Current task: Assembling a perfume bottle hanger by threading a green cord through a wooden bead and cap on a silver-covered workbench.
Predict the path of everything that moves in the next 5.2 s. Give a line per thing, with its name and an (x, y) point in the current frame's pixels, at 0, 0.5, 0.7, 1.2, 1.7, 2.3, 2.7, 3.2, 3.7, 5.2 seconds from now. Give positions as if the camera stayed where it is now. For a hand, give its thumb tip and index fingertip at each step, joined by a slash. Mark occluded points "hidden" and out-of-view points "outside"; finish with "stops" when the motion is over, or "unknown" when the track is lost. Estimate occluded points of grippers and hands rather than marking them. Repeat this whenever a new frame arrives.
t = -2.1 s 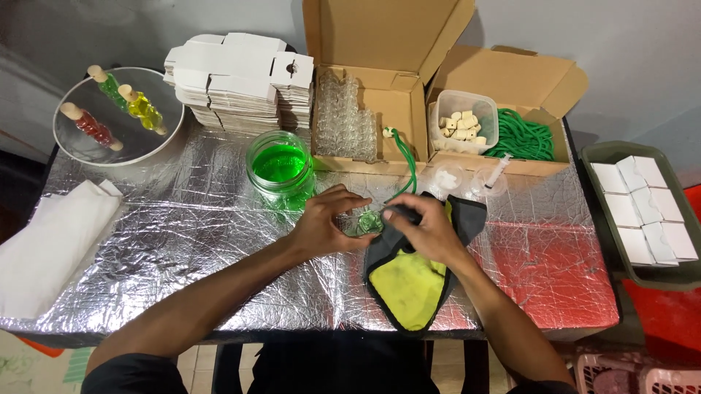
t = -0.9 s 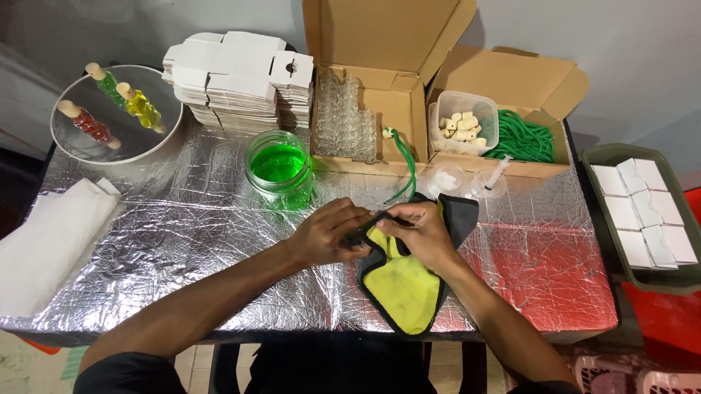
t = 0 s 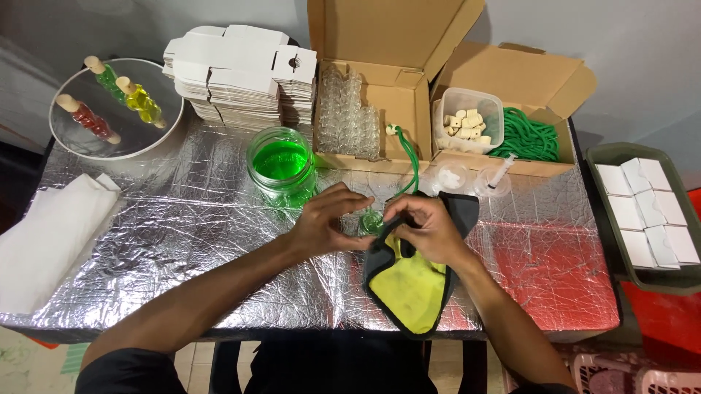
small glass bottle of green liquid: (371, 221) (364, 228) (367, 227) (366, 223) (366, 227) (361, 230) (370, 233) (363, 235) hidden (386, 233)
left hand: (375, 239)/(371, 204) (376, 244)/(371, 216) (374, 243)/(371, 212) (375, 239)/(368, 209) (371, 245)/(370, 211) (368, 247)/(373, 216) (374, 255)/(375, 234) (374, 247)/(370, 225) (380, 252)/(370, 219) (382, 250)/(394, 210)
right hand: (388, 229)/(386, 219) (375, 222)/(370, 223) (378, 219)/(371, 224) (370, 231)/(372, 232) (378, 224)/(375, 233) (378, 224)/(389, 239) (375, 240)/(383, 240) (376, 230)/(383, 228) (372, 240)/(386, 238) (392, 237)/(382, 224)

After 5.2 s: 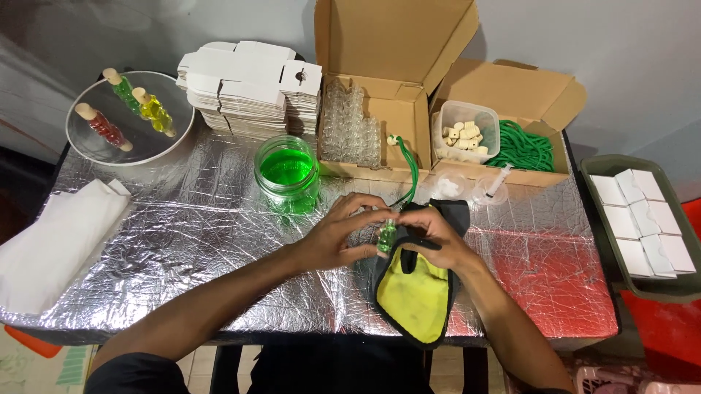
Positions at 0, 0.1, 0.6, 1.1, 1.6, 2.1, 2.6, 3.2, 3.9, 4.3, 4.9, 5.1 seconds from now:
small glass bottle of green liquid: (387, 236) (383, 233) (369, 224) (367, 228) (368, 229) (370, 228) (371, 225) (366, 226) (361, 229) (362, 229) (366, 226) (372, 219)
left hand: (383, 254)/(394, 214) (381, 254)/(391, 215) (375, 245)/(369, 211) (378, 244)/(365, 223) (380, 244)/(366, 225) (379, 245)/(364, 224) (378, 241)/(360, 220) (376, 239)/(354, 220) (377, 242)/(359, 223) (375, 248)/(360, 223) (377, 238)/(358, 221) (377, 234)/(365, 204)
right hand: (392, 242)/(383, 229) (395, 237)/(386, 228) (384, 232)/(392, 226) (368, 234)/(382, 235) (369, 236)/(384, 235) (370, 240)/(385, 241) (371, 232)/(389, 238) (381, 217)/(405, 228) (377, 219)/(400, 225) (377, 216)/(401, 221) (385, 218)/(406, 222) (395, 209)/(413, 212)

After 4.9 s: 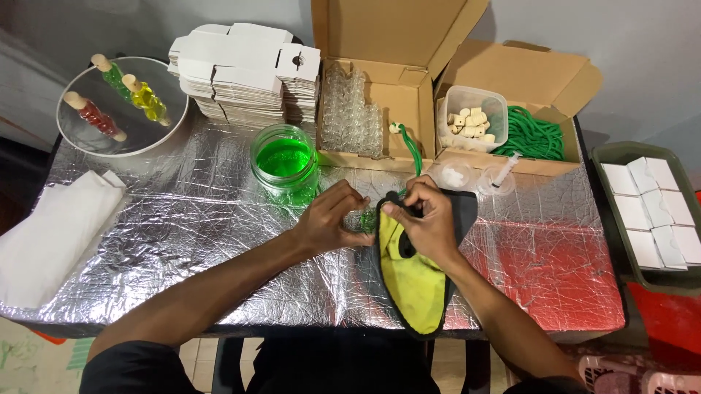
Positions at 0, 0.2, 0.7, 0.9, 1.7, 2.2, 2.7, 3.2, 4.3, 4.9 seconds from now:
small glass bottle of green liquid: (367, 219) (373, 212) (369, 215) (370, 222) (373, 214) (373, 216) (369, 219) (363, 227) (371, 214) (373, 201)
left hand: (379, 232)/(358, 213) (379, 228)/(366, 196) (373, 242)/(377, 200) (374, 250)/(379, 209) (370, 243)/(374, 197) (373, 243)/(374, 198) (368, 248)/(374, 203) (372, 253)/(375, 215) (367, 239)/(372, 191) (375, 220)/(378, 182)
right hand: (387, 210)/(409, 215) (397, 201)/(416, 204) (385, 215)/(397, 208) (380, 217)/(396, 213) (389, 220)/(404, 214) (384, 230)/(394, 222) (381, 220)/(397, 215) (369, 233)/(388, 218) (391, 201)/(394, 208) (395, 202)/(394, 210)

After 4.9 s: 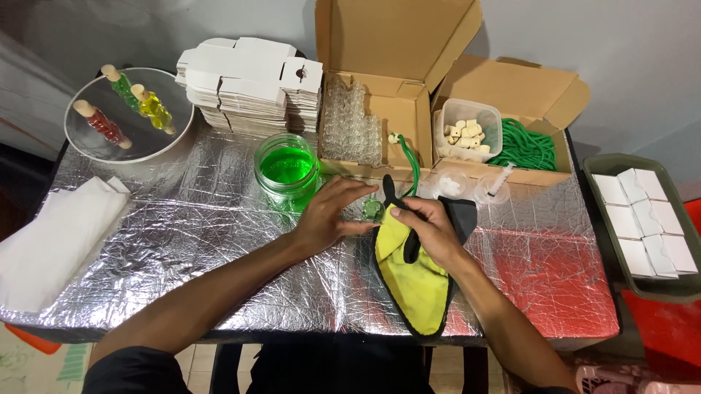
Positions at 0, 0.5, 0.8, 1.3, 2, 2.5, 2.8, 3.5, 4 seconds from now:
small glass bottle of green liquid: (372, 208) (371, 210) (370, 211) (370, 214) (372, 223) (371, 215) (372, 221) (373, 223) (370, 230)
left hand: (374, 227)/(377, 190) (373, 229)/(372, 192) (370, 234)/(367, 196) (370, 239)/(370, 199) (370, 249)/(371, 224) (371, 238)/(369, 202) (368, 250)/(374, 213) (366, 249)/(376, 209) (372, 257)/(384, 228)
right hand: (393, 209)/(392, 217) (382, 232)/(378, 226) (379, 227)/(384, 223) (375, 228)/(384, 224) (378, 227)/(391, 224) (372, 237)/(387, 229) stops

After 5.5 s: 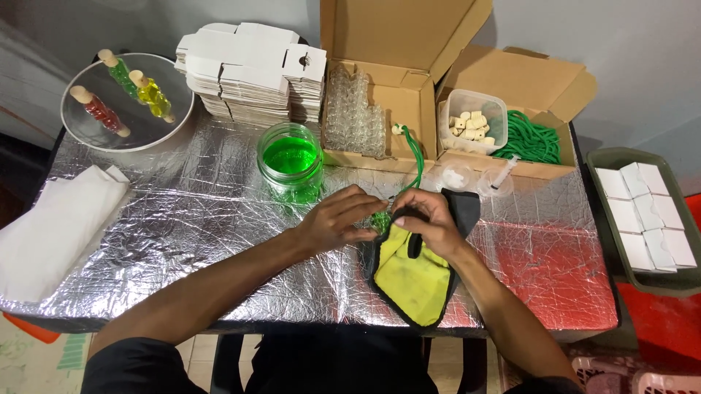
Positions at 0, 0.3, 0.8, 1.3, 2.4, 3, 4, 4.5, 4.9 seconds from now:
small glass bottle of green liquid: (380, 221) (380, 229) (369, 234) (380, 227) (377, 213) (375, 221) (376, 220) (377, 224) (378, 226)
left hand: (382, 241)/(388, 209) (378, 250)/(386, 219) (379, 244)/(381, 220) (378, 245)/(380, 215) (375, 229)/(375, 195) (377, 245)/(382, 209) (372, 242)/(380, 207) (378, 250)/(384, 212) (374, 248)/(382, 213)
right hand: (396, 222)/(396, 214) (389, 222)/(399, 214) (378, 220)/(388, 218) (391, 213)/(405, 210) (383, 227)/(397, 216) (378, 229)/(395, 221) (377, 231)/(397, 212) (376, 237)/(394, 212) (378, 242)/(391, 215)

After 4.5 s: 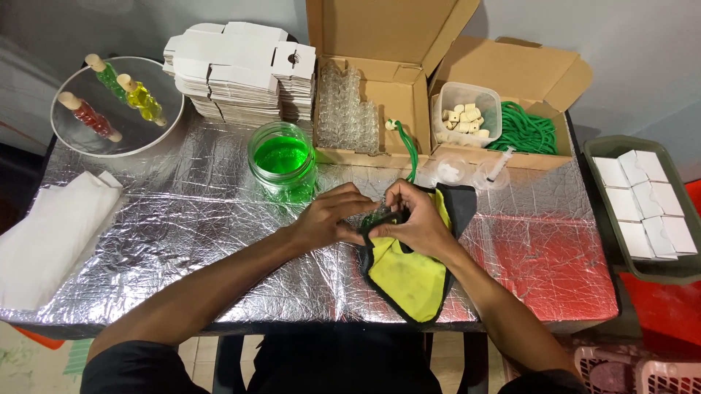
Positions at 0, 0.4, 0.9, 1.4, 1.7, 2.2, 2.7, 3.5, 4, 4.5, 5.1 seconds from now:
small glass bottle of green liquid: (370, 221) (371, 223) (367, 228) (367, 226) (370, 228) (378, 226) (375, 218) (359, 215) (353, 223) (358, 225) (369, 221)
left hand: (372, 247)/(377, 209) (367, 246)/(375, 210) (375, 247)/(375, 212) (365, 250)/(375, 213) (370, 253)/(375, 213) (380, 249)/(387, 209) (377, 234)/(381, 198) (373, 229)/(349, 204) (376, 239)/(356, 216) (376, 246)/(358, 219) (374, 240)/(353, 218)
right hand: (370, 234)/(388, 208) (372, 240)/(385, 212) (373, 222)/(387, 208) (366, 242)/(381, 224) (374, 239)/(380, 227) (392, 217)/(380, 214) (401, 216)/(399, 215) (379, 222)/(385, 214) (380, 221)/(387, 215) (373, 224)/(384, 216) (362, 242)/(373, 196)

